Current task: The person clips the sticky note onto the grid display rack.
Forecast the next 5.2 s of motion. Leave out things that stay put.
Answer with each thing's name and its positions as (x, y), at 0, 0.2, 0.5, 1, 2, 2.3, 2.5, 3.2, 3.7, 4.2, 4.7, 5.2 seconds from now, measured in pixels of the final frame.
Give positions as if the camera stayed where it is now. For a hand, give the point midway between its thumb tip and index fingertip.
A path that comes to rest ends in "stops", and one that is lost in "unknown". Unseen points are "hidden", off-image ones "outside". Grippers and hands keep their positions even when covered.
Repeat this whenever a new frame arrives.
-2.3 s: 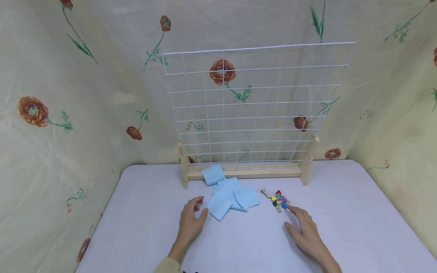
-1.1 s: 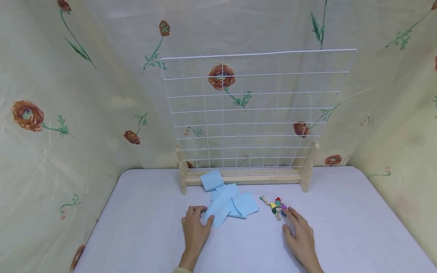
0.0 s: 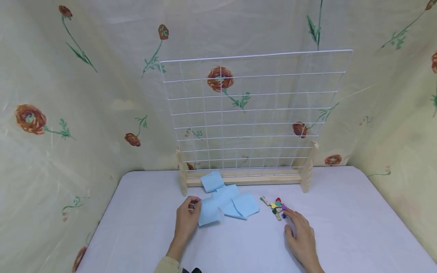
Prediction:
light blue sticky note: (210, 212) (208, 202) (204, 187) (202, 178) (195, 162) (197, 159) (198, 156) (196, 139) (198, 133) (199, 124) (199, 115) (201, 112)
wooden clip with blue heart: (284, 215) (284, 216) (285, 217) (286, 220) (284, 224) (285, 224) (286, 225) (282, 225) (282, 221) (284, 221) stops
left hand: (210, 197) (209, 186) (206, 173) (206, 165) (198, 149) (200, 145) (201, 142) (200, 126) (201, 121) (202, 113) (201, 106) (203, 102)

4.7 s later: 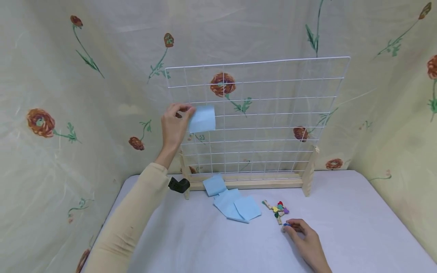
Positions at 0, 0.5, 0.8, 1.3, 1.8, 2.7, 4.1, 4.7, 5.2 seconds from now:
light blue sticky note: (202, 119) (205, 116) (207, 113) (206, 110) (207, 109) (206, 107) (211, 103) stops
wooden clip with blue heart: (287, 225) (288, 223) (287, 223) (285, 217) (281, 207) (282, 181) (268, 149) (258, 132) (250, 112)
left hand: (204, 110) (206, 106) (206, 104) (206, 101) (207, 100) (206, 99) (209, 95) stops
right hand: (289, 216) (291, 215) (289, 216) (287, 210) (286, 199) (285, 179) (272, 149) (262, 134) (254, 114)

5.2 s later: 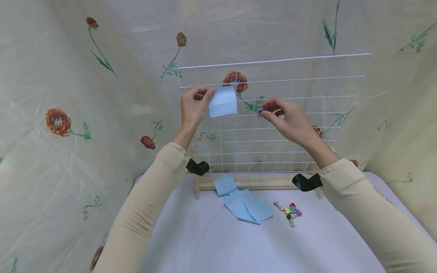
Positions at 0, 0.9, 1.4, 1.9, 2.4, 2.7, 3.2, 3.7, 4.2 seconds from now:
wooden clip with blue heart: (263, 111) (253, 84) (245, 77) (237, 79) (234, 80) stops
right hand: (267, 114) (259, 87) (251, 81) (244, 81) (240, 82) stops

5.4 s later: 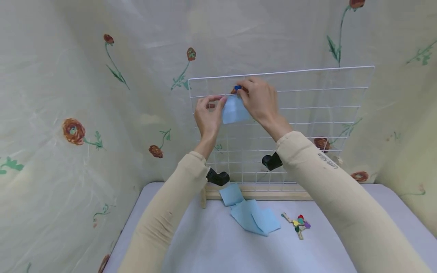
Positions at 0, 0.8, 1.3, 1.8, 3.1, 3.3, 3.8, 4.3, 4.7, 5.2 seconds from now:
left hand: (231, 100) (224, 110) (225, 118) (227, 126) (241, 155) (243, 162) (241, 168) (242, 183) (241, 195) (237, 203)
right hand: (244, 91) (252, 96) (264, 114) (270, 127) (281, 165) (285, 170) (287, 177) (290, 189) (298, 201) (313, 215)

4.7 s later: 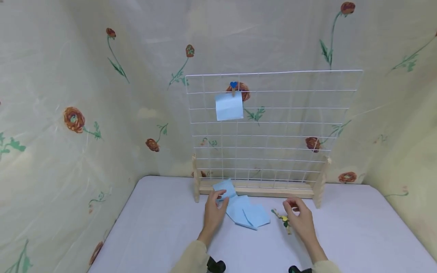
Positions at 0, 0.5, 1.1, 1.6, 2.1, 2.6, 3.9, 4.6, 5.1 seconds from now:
left hand: (235, 190) (230, 199) (235, 206) (235, 206) (237, 208) (237, 208) (234, 205) stops
right hand: (288, 198) (303, 212) (303, 215) (304, 217) (305, 218) (302, 220) (301, 220) (295, 221) (293, 223)

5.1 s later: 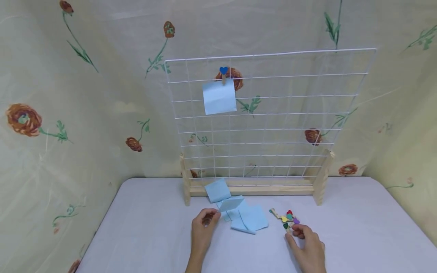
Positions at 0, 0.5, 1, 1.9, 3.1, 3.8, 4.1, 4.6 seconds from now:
light blue sticky note: (231, 204) (229, 204) (229, 202) (242, 190) (257, 142) (260, 133) (262, 131) (260, 120)
wooden clip with dark green heart: (287, 229) (286, 232) (286, 234) (289, 236) (290, 233) (284, 230) (288, 222) (293, 209)
left hand: (228, 205) (226, 206) (230, 204) (242, 189) (256, 144) (259, 137) (259, 136) (257, 127)
right hand: (293, 224) (294, 226) (288, 225) (291, 225) (292, 223) (286, 220) (291, 215) (296, 201)

